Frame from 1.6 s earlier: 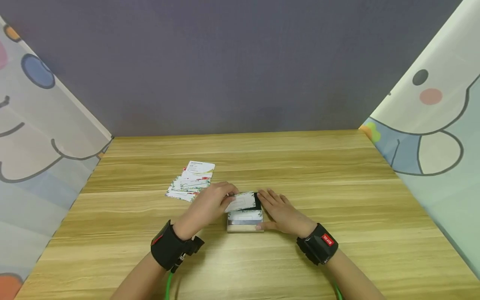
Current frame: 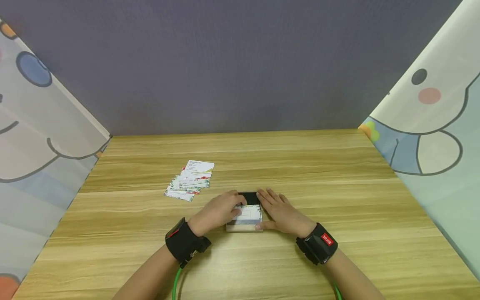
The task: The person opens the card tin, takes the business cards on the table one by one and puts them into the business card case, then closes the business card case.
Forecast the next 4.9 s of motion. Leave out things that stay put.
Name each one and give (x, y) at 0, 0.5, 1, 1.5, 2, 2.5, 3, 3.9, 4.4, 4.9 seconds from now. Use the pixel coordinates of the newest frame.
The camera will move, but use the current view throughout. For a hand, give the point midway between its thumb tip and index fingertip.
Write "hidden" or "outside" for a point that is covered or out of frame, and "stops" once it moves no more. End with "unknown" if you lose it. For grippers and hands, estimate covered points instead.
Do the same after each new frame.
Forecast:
white business card with green leaf border: hidden hidden hidden hidden (181, 204) (186, 207) (187, 207) (198, 220) stops
left hand: (243, 213) (243, 218) (231, 213) (205, 209) (205, 222) (204, 225) (199, 230) (190, 223) (189, 224) (188, 220)

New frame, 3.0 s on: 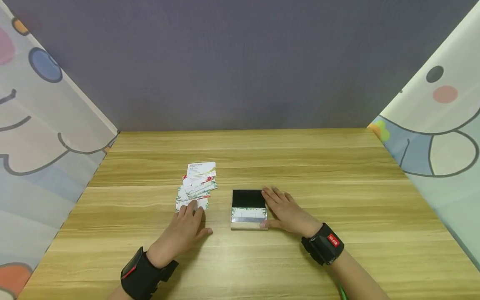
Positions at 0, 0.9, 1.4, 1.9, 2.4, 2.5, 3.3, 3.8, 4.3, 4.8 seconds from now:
white business card with green leaf border: (192, 204) (203, 217) (202, 215) (201, 214) (209, 208) (212, 206) (248, 199) (249, 206) (249, 209) (249, 211)
left hand: (203, 227) (195, 220) (194, 221) (193, 216) (199, 206) (203, 203) (243, 195) (248, 200) (247, 204) (246, 212)

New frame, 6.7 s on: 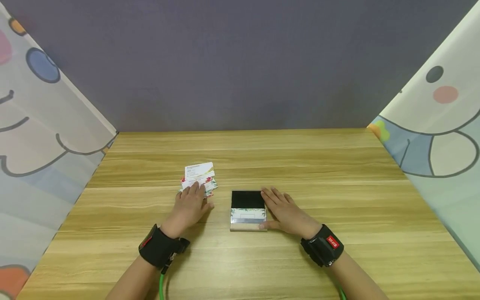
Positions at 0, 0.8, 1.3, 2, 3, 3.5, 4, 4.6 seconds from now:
white business card with yellow curve: (199, 171) (202, 176) (202, 180) (203, 184) (222, 187) (243, 196) (248, 204) (248, 208)
loose pile of business cards: (197, 186) (200, 192) (200, 199) (200, 201) (197, 204) stops
left hand: (205, 198) (204, 188) (200, 190) (199, 189) (215, 184) (238, 191) (245, 199) (246, 202)

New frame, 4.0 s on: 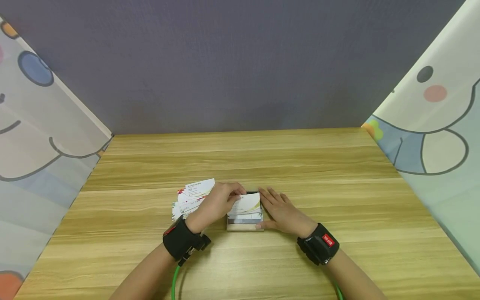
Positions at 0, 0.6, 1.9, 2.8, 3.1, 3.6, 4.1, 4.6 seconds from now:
white business card with yellow curve: (245, 204) (245, 209) (245, 215) stops
left hand: (241, 199) (243, 203) (244, 217) (202, 191) (194, 190) stops

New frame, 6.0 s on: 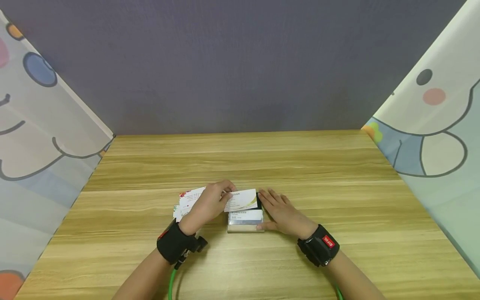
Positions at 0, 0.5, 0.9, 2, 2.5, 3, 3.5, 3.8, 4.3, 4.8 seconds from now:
white business card with yellow curve: (241, 200) (245, 205) (245, 211) (245, 215) stops
left hand: (232, 197) (238, 202) (238, 206) (241, 218) (229, 206) (200, 199) (190, 200) stops

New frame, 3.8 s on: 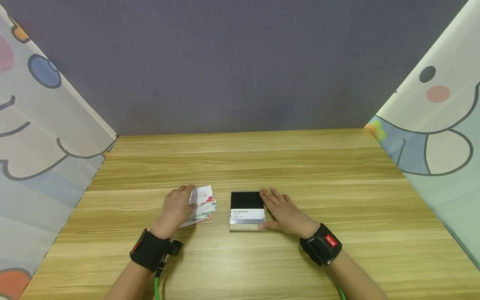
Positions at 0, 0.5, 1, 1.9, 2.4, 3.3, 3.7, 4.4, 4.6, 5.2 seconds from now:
white business card with red flowers: (199, 195) (198, 194) (199, 195) (215, 189) (237, 195) (247, 204) (247, 209) (247, 213) stops
left hand: (191, 199) (192, 200) (190, 197) (207, 189) (229, 193) (244, 202) (245, 205) (245, 212) (245, 216) (245, 218)

